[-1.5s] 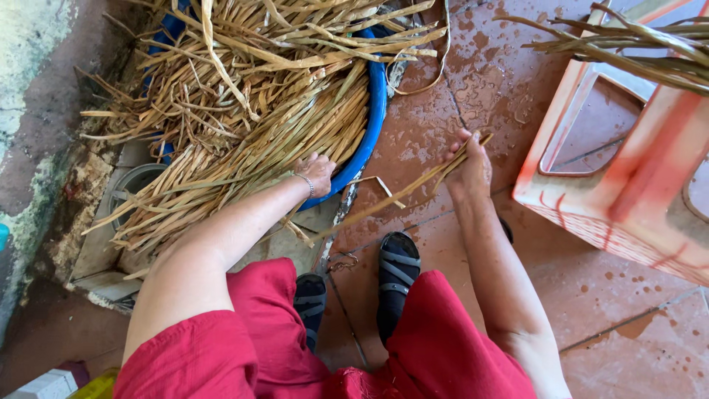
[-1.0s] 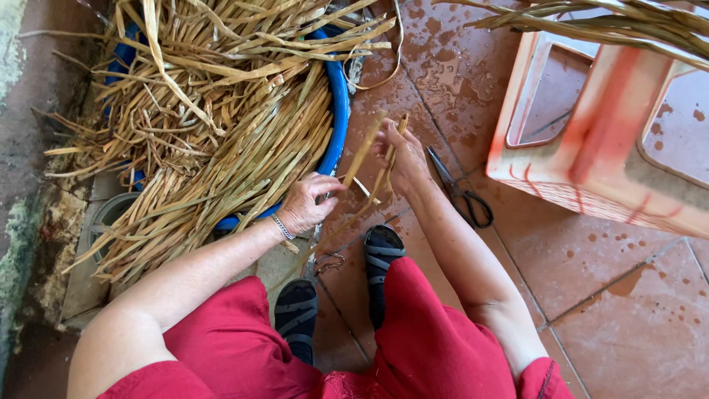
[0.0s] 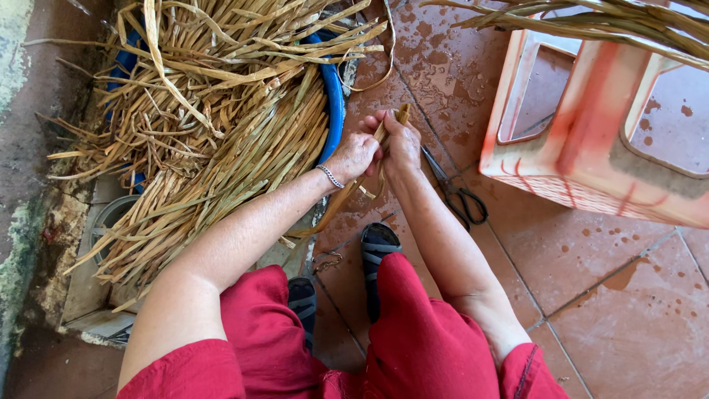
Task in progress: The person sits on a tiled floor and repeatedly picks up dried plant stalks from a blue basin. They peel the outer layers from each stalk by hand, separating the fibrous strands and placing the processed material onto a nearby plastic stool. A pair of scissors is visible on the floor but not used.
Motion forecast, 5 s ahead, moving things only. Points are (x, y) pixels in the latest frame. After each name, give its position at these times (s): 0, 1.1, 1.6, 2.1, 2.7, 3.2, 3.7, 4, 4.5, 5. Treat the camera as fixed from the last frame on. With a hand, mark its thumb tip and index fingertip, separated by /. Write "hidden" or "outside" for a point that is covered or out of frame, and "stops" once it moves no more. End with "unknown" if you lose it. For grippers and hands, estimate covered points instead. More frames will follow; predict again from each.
bunch of dried stalks: (385, 150) (405, 148) (423, 149) (422, 144) (390, 182) (381, 152) (406, 145) (381, 159) stops
flat tan dried stalk: (357, 177) (381, 170) (373, 192) (370, 188) hidden hidden hidden hidden hidden hidden
pale dried stalk: hidden hidden hidden hidden (303, 175) (336, 175) (320, 148) (317, 137) (333, 160) (328, 144)
left hand: (375, 142)/(377, 159) (362, 193)/(360, 210) (338, 223)/(335, 237) (290, 222)/(287, 223) (298, 182)/(298, 168) (323, 197)/(326, 183) (312, 159)/(310, 147) (299, 135)/(304, 124) (319, 161)/(317, 168) (307, 145)/(308, 137)
right hand: (392, 110)/(382, 114) (439, 105)/(433, 104) (480, 101)/(476, 102) (457, 104)/(446, 107) (390, 139)/(382, 143) (373, 123)/(368, 117) (383, 136)/(378, 125) (361, 152)/(355, 139) (371, 150)/(363, 143) (358, 157)/(355, 154)

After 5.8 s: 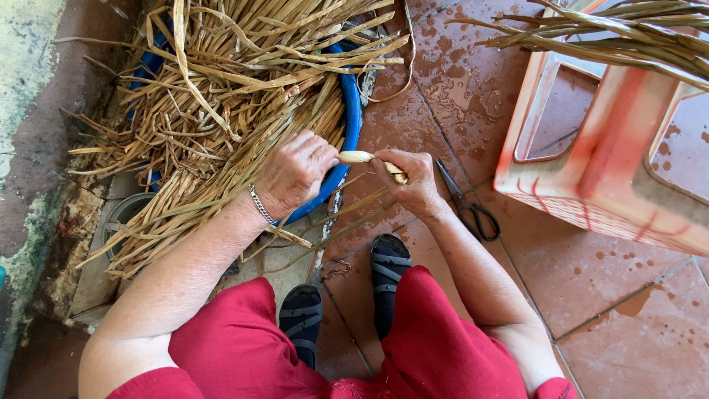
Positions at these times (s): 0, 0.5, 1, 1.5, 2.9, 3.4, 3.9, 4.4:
bunch of dried stalks: (397, 175) (391, 181) (384, 183) (412, 165) (397, 182) (391, 185) (384, 189) (446, 154)
pale dried stalk: (349, 157) (361, 172) (360, 170) (345, 151) (341, 158) (361, 175) (360, 172) (354, 141)
left hand: (338, 164)/(335, 157) (358, 186)/(366, 159) (362, 175)/(363, 160) (345, 167)/(341, 149) (339, 165)/(333, 152) (360, 183)/(361, 165) (361, 174)/(364, 161) (340, 146)/(340, 141)
right hand: (372, 162)/(372, 157) (370, 167)/(370, 159) (369, 173)/(369, 160) (391, 151)/(383, 148) (373, 169)/(374, 158) (371, 169)/(371, 162) (368, 171)/(369, 164) (429, 121)/(419, 122)

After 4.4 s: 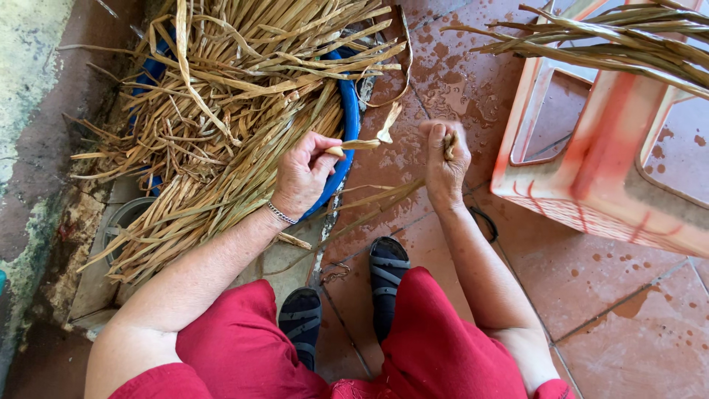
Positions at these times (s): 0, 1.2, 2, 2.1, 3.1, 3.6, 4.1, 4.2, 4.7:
bunch of dried stalks: (443, 158) (445, 152) (389, 174) (392, 171) (387, 179) (379, 182) (427, 158) (416, 171) (414, 164)
pale dried stalk: (352, 145) (369, 175) hidden hidden hidden hidden hidden hidden hidden
thin tan dried stalk: hidden hidden (338, 165) (334, 166) (328, 191) (334, 192) (318, 150) (321, 148) (348, 191)
left hand: (339, 150)/(339, 145) (327, 187)/(331, 188) (326, 164)/(327, 153) (329, 168)/(326, 161) (349, 175)/(347, 177) (355, 179)/(356, 166) (325, 144)/(328, 142) (328, 145)/(331, 141) (325, 204)/(336, 189)
right hand: (426, 126)/(416, 127) (490, 105)/(483, 104) (366, 174)/(366, 169) (369, 168)/(370, 165) (366, 167)/(368, 164) (360, 171)/(364, 167) (405, 130)/(398, 139) (400, 135)/(391, 155) (434, 122)/(422, 119)

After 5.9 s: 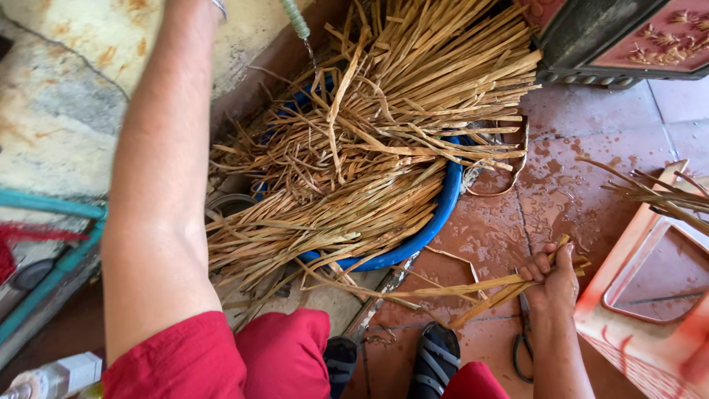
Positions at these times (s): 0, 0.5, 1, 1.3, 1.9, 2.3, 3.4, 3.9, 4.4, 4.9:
bunch of dried stalks: (515, 284) (512, 283) (514, 283) (511, 282) (495, 255) (523, 262) (659, 197) (678, 207) (601, 222) (519, 239)
dark-tipped dried stalk: hidden hidden hidden hidden (451, 221) (482, 247) hidden hidden hidden hidden
right hand: (569, 244)/(549, 252) (554, 242)/(537, 250) (561, 243)/(544, 242) (556, 245)/(537, 246) (509, 226)/(497, 217) (527, 230)/(529, 227) outside outside unknown

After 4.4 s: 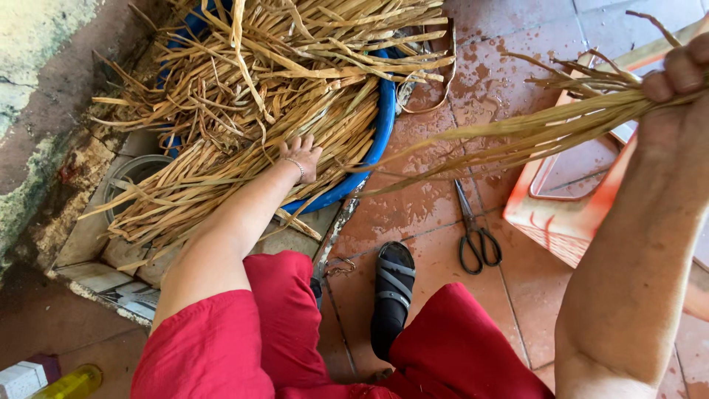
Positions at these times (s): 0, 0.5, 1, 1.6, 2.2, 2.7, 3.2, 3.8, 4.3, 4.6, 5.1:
bunch of dried stalks: (526, 120) (457, 146) (471, 103) (395, 127) (451, 94) (518, 92) (561, 109) (571, 129) (470, 151) (463, 133) (453, 135)
brown dried stalk: hidden (331, 105) (401, 117) (347, 165) (361, 198) hidden hidden hidden hidden hidden hidden
wide golden dried stalk: hidden hidden hidden hidden hidden hidden hidden hidden (355, 107) (393, 108) (379, 105)
left hand: (307, 171)/(318, 145) (336, 115)/(345, 101) (380, 134)/(385, 110) (386, 96)/(390, 118) (414, 133)/(411, 154) (403, 187)/(393, 206) (362, 217)/(355, 222) (326, 175)/(331, 153) (340, 133)/(343, 114) (355, 143)/(362, 124) (353, 121)/(355, 110)

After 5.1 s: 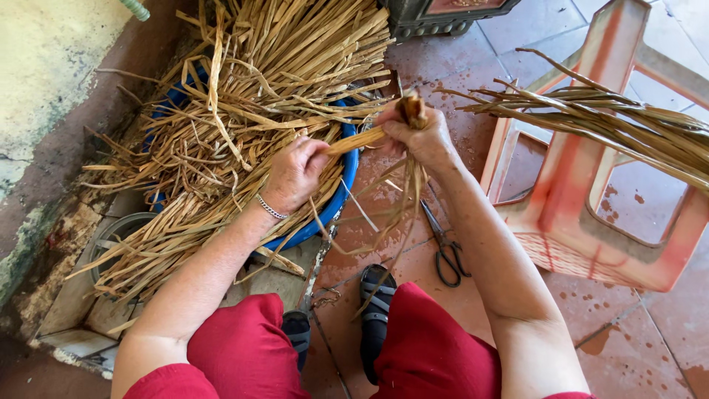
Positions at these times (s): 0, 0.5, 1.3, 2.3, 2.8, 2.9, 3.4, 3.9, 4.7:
bunch of dried stalks: (413, 161) (383, 166) (383, 164) (367, 173) (404, 159) (408, 160) (388, 162) (399, 165) (393, 169)
wide golden dried stalk: (349, 143) (325, 147) (329, 148) (333, 162) (335, 149) (328, 154) (327, 162) (330, 153) (337, 160)
left hand: (329, 159)/(330, 150) (298, 142)/(305, 138) (312, 155)/(314, 151) (336, 173)/(338, 160) (315, 169)/(316, 160) (310, 169)/(312, 159) (319, 180)/(322, 147) (309, 158)/(309, 148) (322, 161)/(316, 170)
right hand: (385, 123)/(382, 118) (355, 159)/(355, 155) (351, 149)/(353, 149) (343, 166)/(347, 162) (368, 140)/(367, 140) (372, 132)/(371, 129) (357, 158)/(352, 152) (366, 159)/(369, 158) (361, 158)/(362, 153)

